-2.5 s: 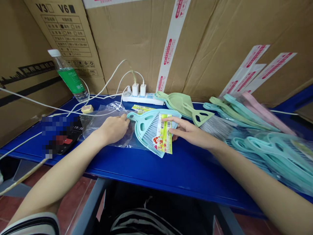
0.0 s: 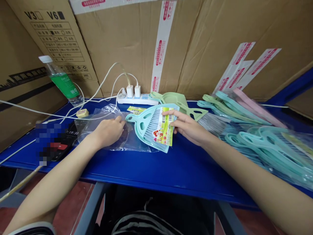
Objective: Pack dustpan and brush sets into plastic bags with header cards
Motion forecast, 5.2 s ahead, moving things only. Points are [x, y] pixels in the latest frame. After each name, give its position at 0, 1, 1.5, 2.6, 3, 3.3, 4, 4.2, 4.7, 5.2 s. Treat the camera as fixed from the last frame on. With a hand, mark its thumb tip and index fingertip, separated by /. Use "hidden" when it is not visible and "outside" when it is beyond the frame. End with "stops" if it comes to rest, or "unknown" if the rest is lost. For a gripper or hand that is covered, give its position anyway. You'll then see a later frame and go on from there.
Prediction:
light blue dustpan and brush set with header card: [153, 125] [159, 131] [156, 134] [155, 135] [151, 138] stops
left hand: [121, 127]/[120, 127] [121, 127]/[121, 127] [119, 128]/[121, 127] [118, 129]/[121, 126] [114, 130]/[120, 126] stops
right hand: [168, 123]/[160, 118] [173, 126]/[167, 120] [171, 132]/[164, 127] [165, 131]/[158, 128] [162, 136]/[153, 131] stops

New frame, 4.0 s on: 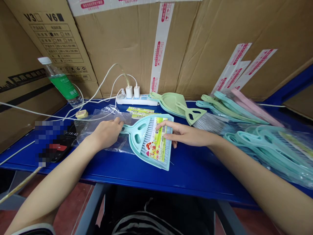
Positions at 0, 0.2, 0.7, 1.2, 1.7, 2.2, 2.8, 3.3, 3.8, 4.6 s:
left hand: [114, 130]/[120, 127] [114, 130]/[120, 127] [113, 131]/[120, 128] [113, 131]/[120, 127] [112, 130]/[120, 126] [113, 131]/[121, 125] [113, 131]/[121, 125] [113, 130]/[120, 127] [117, 128]/[122, 127] [121, 126]/[121, 126]
right hand: [161, 137]/[154, 131] [161, 137]/[153, 131] [161, 137]/[154, 132] [160, 138]/[153, 132] [160, 137]/[153, 132] [161, 137]/[152, 132] [160, 137]/[153, 132] [160, 138]/[153, 128] [164, 132]/[157, 130] [153, 145]/[156, 130]

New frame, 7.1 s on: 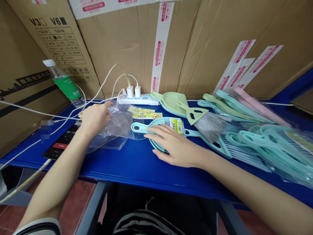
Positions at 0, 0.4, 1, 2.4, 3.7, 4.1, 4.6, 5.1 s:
light blue dustpan and brush set with header card: [164, 136] [164, 136] [163, 135] [164, 137] [153, 131] stops
clear plastic bag: [112, 125] [112, 126] [113, 125] [117, 131] [108, 133] stops
left hand: [109, 115]/[111, 106] [129, 120]/[125, 113] [131, 128]/[131, 112] [137, 129]/[137, 116] [121, 130]/[125, 123] [119, 127]/[125, 121] [119, 128]/[124, 121] [121, 127]/[127, 119]
right hand: [153, 150]/[143, 139] [152, 149]/[143, 138] [151, 148]/[141, 137] [175, 135]/[180, 138] [160, 127]/[157, 120] [157, 130]/[154, 120] [155, 133]/[157, 124] [160, 127]/[156, 117]

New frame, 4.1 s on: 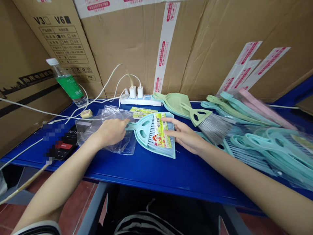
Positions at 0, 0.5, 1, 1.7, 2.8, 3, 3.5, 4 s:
light blue dustpan and brush set with header card: [154, 133] [153, 134] [155, 133] [158, 129] [157, 131] [157, 131] [156, 131] [148, 131]
clear plastic bag: [111, 132] [111, 132] [112, 132] [122, 128] [129, 133] [130, 133] [133, 134] [134, 132]
left hand: [122, 127]/[127, 121] [122, 128]/[127, 121] [124, 127]/[130, 120] [108, 117]/[111, 118] [123, 124]/[124, 120] [123, 125]/[122, 123] [123, 123]/[121, 129] [115, 123]/[117, 125]
right hand: [161, 132]/[158, 121] [158, 135]/[161, 125] [163, 129]/[160, 118] [168, 125]/[164, 112] [166, 128]/[161, 116] stops

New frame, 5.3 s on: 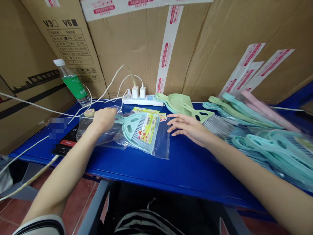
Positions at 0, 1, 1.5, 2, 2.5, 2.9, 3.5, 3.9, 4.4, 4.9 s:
light blue dustpan and brush set with header card: [140, 130] [151, 143] [155, 143] [155, 143] [154, 142] [158, 137] stops
clear plastic bag: [142, 133] [155, 152] [159, 150] [159, 150] [157, 149] [161, 147] [162, 147] [161, 146] stops
left hand: [110, 117]/[114, 116] [130, 120]/[127, 126] [138, 127]/[140, 125] [138, 127]/[141, 127] [140, 126]/[141, 131] [143, 126]/[150, 114] [153, 160]/[174, 144] [148, 156]/[171, 146] [151, 155]/[169, 149] [149, 156]/[165, 152]
right hand: [169, 123]/[164, 118] [171, 132]/[164, 126] [181, 155]/[168, 126] [186, 150]/[167, 128] [187, 148]/[170, 138] [187, 150]/[182, 145] [189, 150]/[189, 152] [192, 149]/[189, 155] [182, 132]/[177, 127] [175, 130]/[166, 121]

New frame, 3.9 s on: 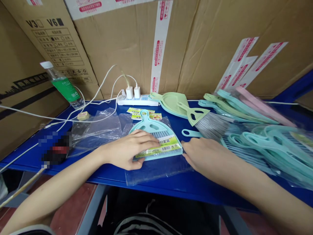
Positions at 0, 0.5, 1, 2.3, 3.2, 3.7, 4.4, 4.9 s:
left hand: [142, 160]/[165, 149] [145, 159]/[163, 152] [143, 159]/[160, 155] [146, 154]/[155, 154] [144, 153]/[144, 155] [145, 156]/[143, 160] [141, 155]/[160, 158] [135, 152]/[152, 159]
right hand: [188, 151]/[185, 157] [176, 133]/[172, 128] [170, 131]/[161, 121] [177, 129]/[169, 128] [172, 153]/[170, 148] [173, 156]/[174, 156] [175, 165]/[161, 157] [173, 169]/[160, 166]

